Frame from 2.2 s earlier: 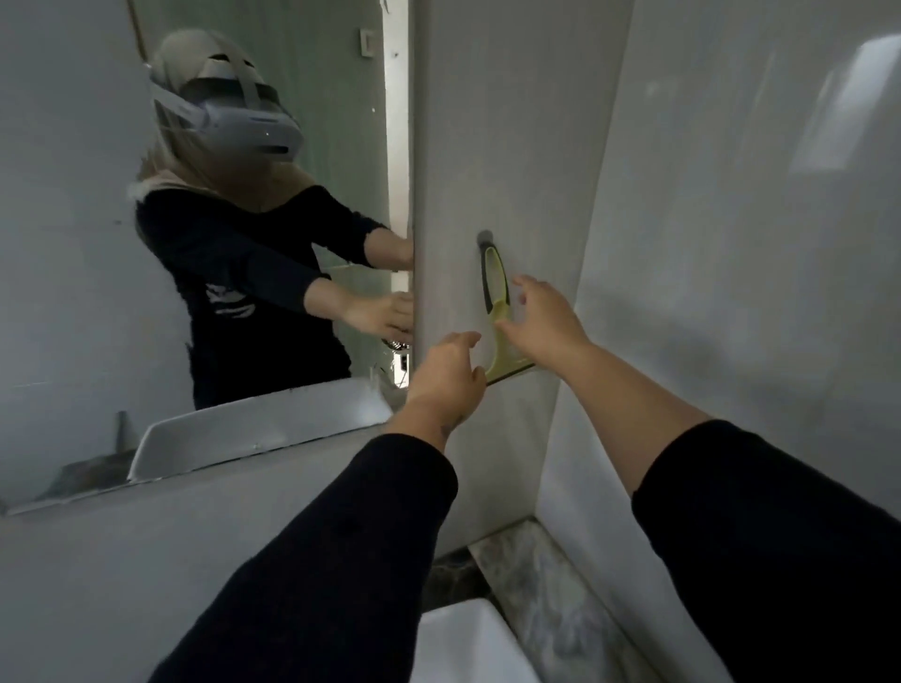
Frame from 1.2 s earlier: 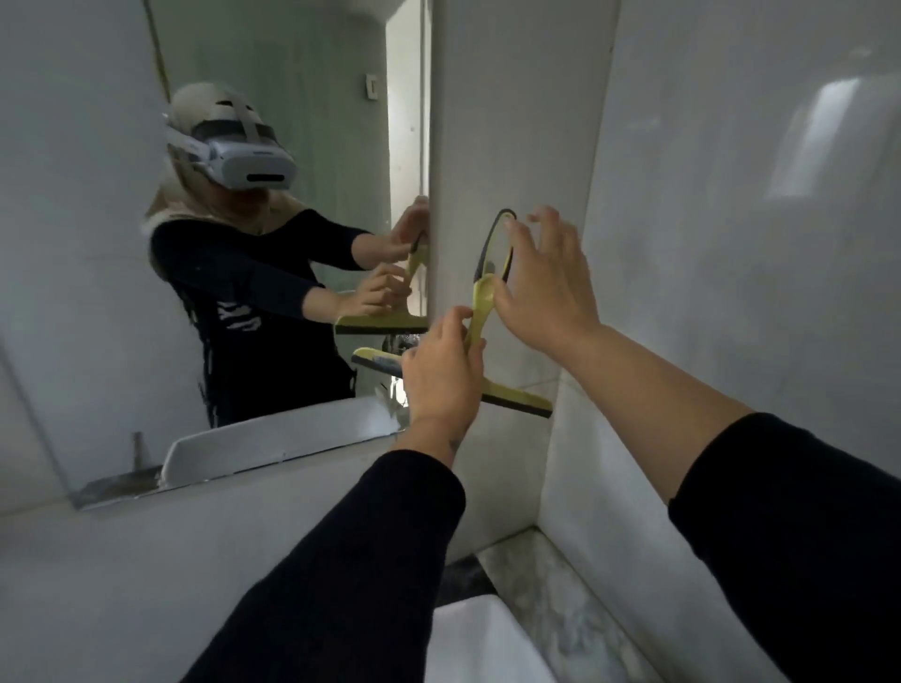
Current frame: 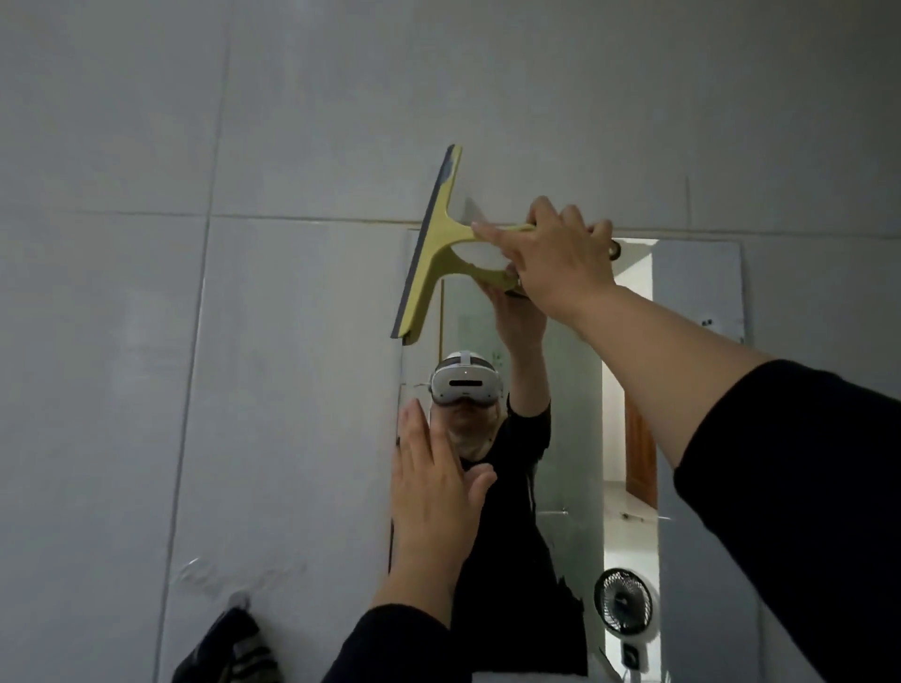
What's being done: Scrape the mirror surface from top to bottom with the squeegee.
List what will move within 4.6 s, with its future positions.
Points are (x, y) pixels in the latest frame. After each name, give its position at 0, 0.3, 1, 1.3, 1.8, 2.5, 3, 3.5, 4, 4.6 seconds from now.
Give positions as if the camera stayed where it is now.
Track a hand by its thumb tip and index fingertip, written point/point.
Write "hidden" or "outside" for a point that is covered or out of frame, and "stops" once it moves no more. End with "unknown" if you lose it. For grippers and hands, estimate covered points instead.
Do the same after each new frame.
yellow squeegee: (476, 232) (478, 254) (610, 282) (668, 295) (725, 317) (619, 372) (489, 365) (533, 392) (671, 405) (662, 502)
left hand: (494, 455)/(427, 397) (500, 470)/(425, 400) (500, 472)/(424, 403) (500, 473)/(426, 403) (502, 472)/(427, 403) (501, 476)/(426, 405) (495, 477)/(419, 407) (485, 486)/(429, 402) (487, 484)/(432, 405) (443, 438)/(428, 385)
right hand: (507, 243)/(472, 213) (514, 258)/(476, 230) (661, 304)/(618, 259) (716, 325)/(675, 279) (753, 352)/(734, 309) (597, 389)/(628, 353) (498, 397)/(492, 347) (570, 423)/(527, 377) (705, 435)/(662, 391) (652, 544)/(655, 484)

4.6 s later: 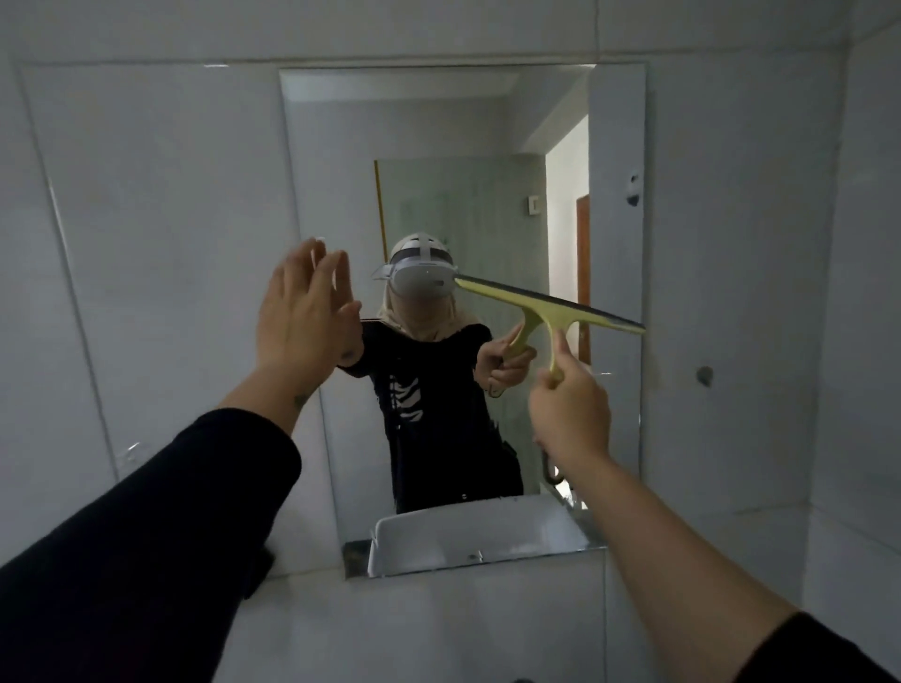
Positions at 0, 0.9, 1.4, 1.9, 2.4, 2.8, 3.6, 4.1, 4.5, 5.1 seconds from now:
yellow squeegee: (558, 331) (461, 368) (562, 364) (628, 418) (491, 446) (461, 451) (512, 484) (605, 506) (565, 555) (472, 588)
left hand: (355, 301)/(332, 250) (330, 306)/(310, 241) (342, 318)/(330, 262) (408, 360)/(400, 308) (406, 358)/(399, 305) (405, 359)/(401, 304) (447, 422)/(446, 376) (481, 467)/(472, 419) (467, 466)/(466, 422) (425, 487)/(429, 435)
right hand: (547, 367)/(554, 317) (502, 403)/(471, 356) (595, 398)/(567, 352) (637, 461)/(624, 409) (475, 488)/(489, 437) (445, 490)/(456, 436) (548, 518)/(508, 470) (614, 539)/(599, 489) (552, 590)/(558, 539) (493, 629)/(468, 565)

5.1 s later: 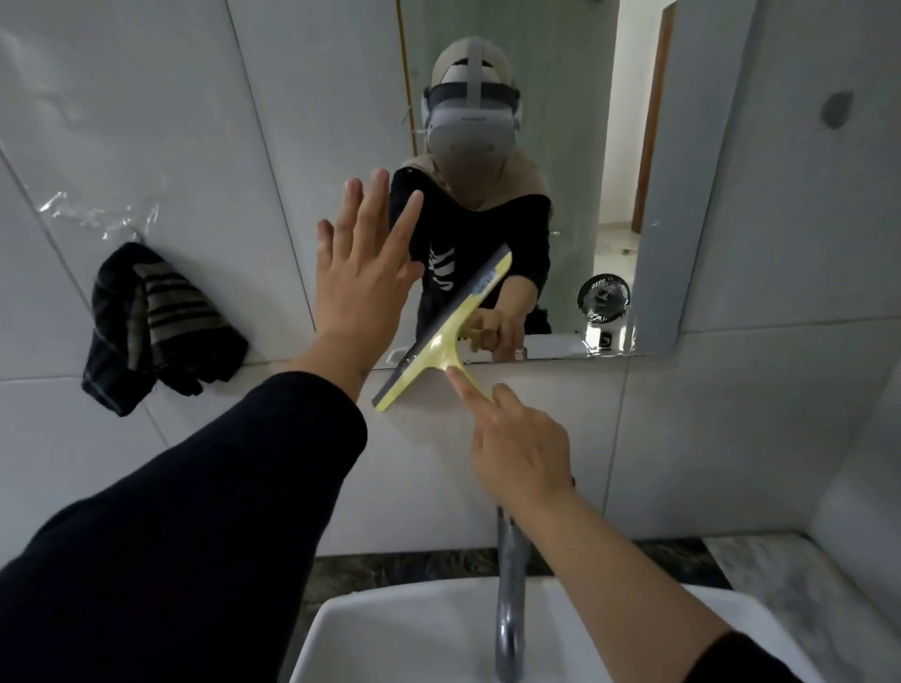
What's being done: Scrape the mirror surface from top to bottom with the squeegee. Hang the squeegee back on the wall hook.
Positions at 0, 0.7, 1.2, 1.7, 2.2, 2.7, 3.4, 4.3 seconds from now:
yellow squeegee: (453, 366) (629, 363) (670, 432) (849, 407) (871, 236) (831, 221) (837, 215) hidden
dark striped cloth: (158, 327) (158, 327) (158, 327) (158, 327) (158, 327) (158, 327) (158, 327) (134, 308)
left hand: (407, 262)/(410, 194) (478, 306)/(466, 232) (488, 309)/(467, 228) (696, 458)/(776, 390) (773, 365)/(823, 273) (759, 375)/(796, 270) (585, 329)/(607, 317) (109, 301)/(80, 264)
right hand: (482, 419)/(456, 352) (642, 413)/(625, 358) (676, 466)/(666, 405) (840, 436)/(810, 389) (880, 146)/outside (814, 168)/(849, 106) (632, 268)/(621, 254) (128, 268)/(131, 231)

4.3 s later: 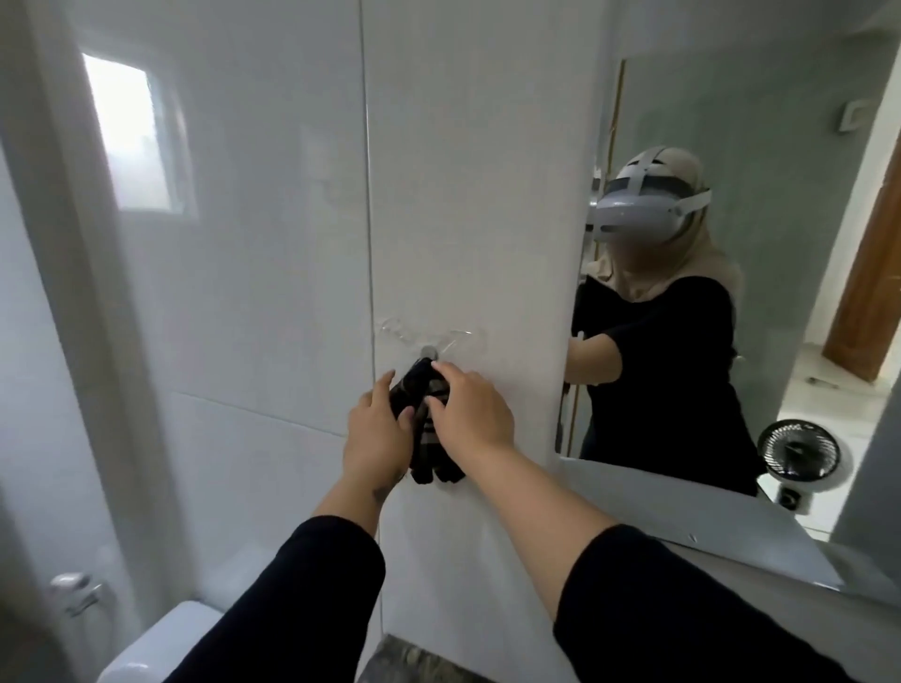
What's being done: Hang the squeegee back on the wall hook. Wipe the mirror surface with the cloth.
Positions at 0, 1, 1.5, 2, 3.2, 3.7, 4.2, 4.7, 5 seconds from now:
dark striped cloth: (427, 420) (697, 214) outside outside outside outside outside (692, 102) (770, 154)
left hand: (405, 405)/(390, 369) (664, 157)/(716, 95) (667, 151)/(613, 69) (671, 182)/(609, 82) (683, 184)/(614, 79) (681, 188)/(613, 81) (672, 187)/(606, 82) (643, 269)/(562, 199) (635, 287)/(585, 206)
right hand: (432, 388)/(436, 354) (696, 136)/(729, 72) outside outside outside outside outside (597, 96)/(584, 54) (659, 146)/(647, 104)

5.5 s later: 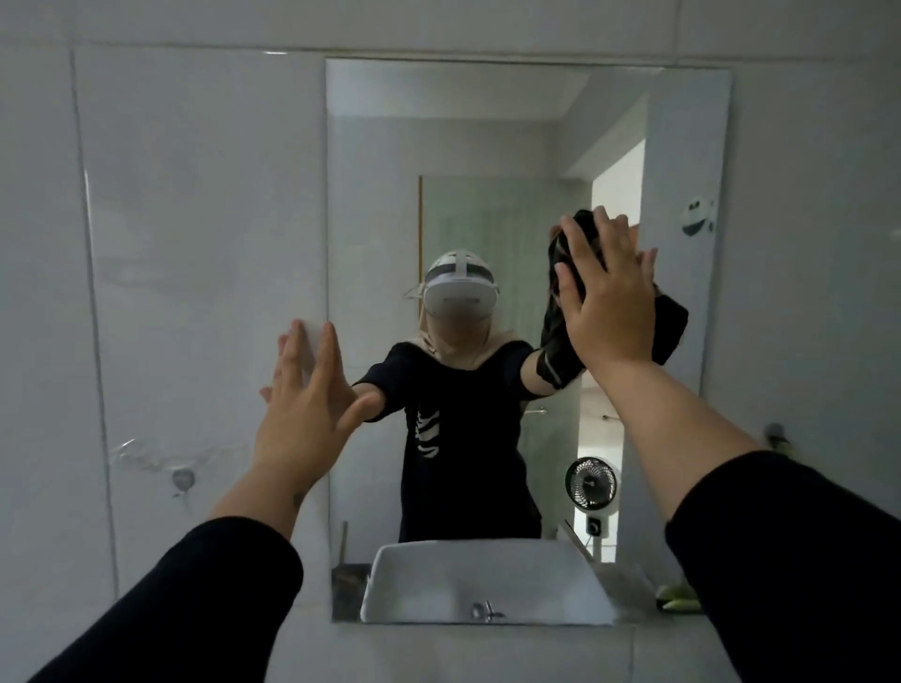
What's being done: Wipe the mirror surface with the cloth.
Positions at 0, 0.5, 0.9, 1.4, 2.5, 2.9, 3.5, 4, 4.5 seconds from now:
dark striped cloth: (612, 299) (672, 351) (569, 365) (400, 333) (661, 447) (600, 516) (396, 467) (423, 582) (562, 597)
left hand: (373, 393)/(321, 321) (374, 397)/(322, 325) (365, 396)/(317, 324) (334, 426)/(287, 370) (372, 476)/(329, 413) (366, 477)/(323, 414) (327, 572)/(278, 517) (364, 616)/(318, 554) (415, 609)/(377, 550)
right hand: (566, 262)/(570, 219) (663, 306)/(684, 271) (537, 326)/(553, 288) (336, 316)/(324, 277) (632, 402)/(650, 363) (566, 472)/(581, 433) (339, 458)/(324, 417) (378, 577)/(351, 535) (507, 566)/(506, 523)

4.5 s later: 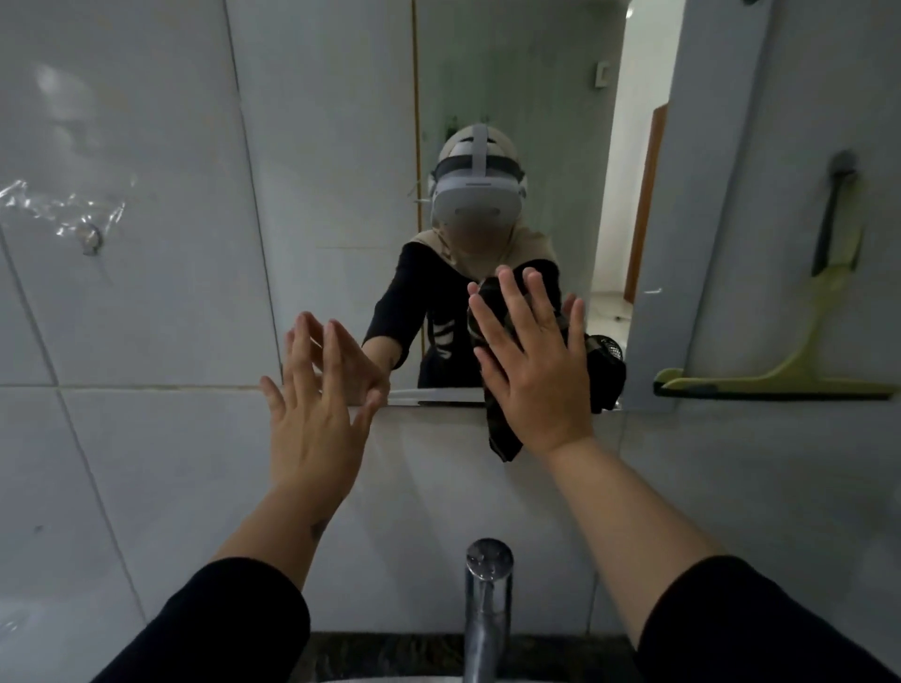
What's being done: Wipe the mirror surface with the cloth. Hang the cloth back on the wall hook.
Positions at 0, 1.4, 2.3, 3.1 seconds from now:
dark striped cloth: (542, 366) (295, 412) (62, 295) (69, 313)
left hand: (377, 390)/(327, 320) (153, 421)/(76, 353) outside/(19, 226) (56, 333)/(18, 271)
right hand: (479, 339)/(479, 286) (257, 410)/(198, 376) (45, 234)/(43, 205) (74, 351)/(102, 271)

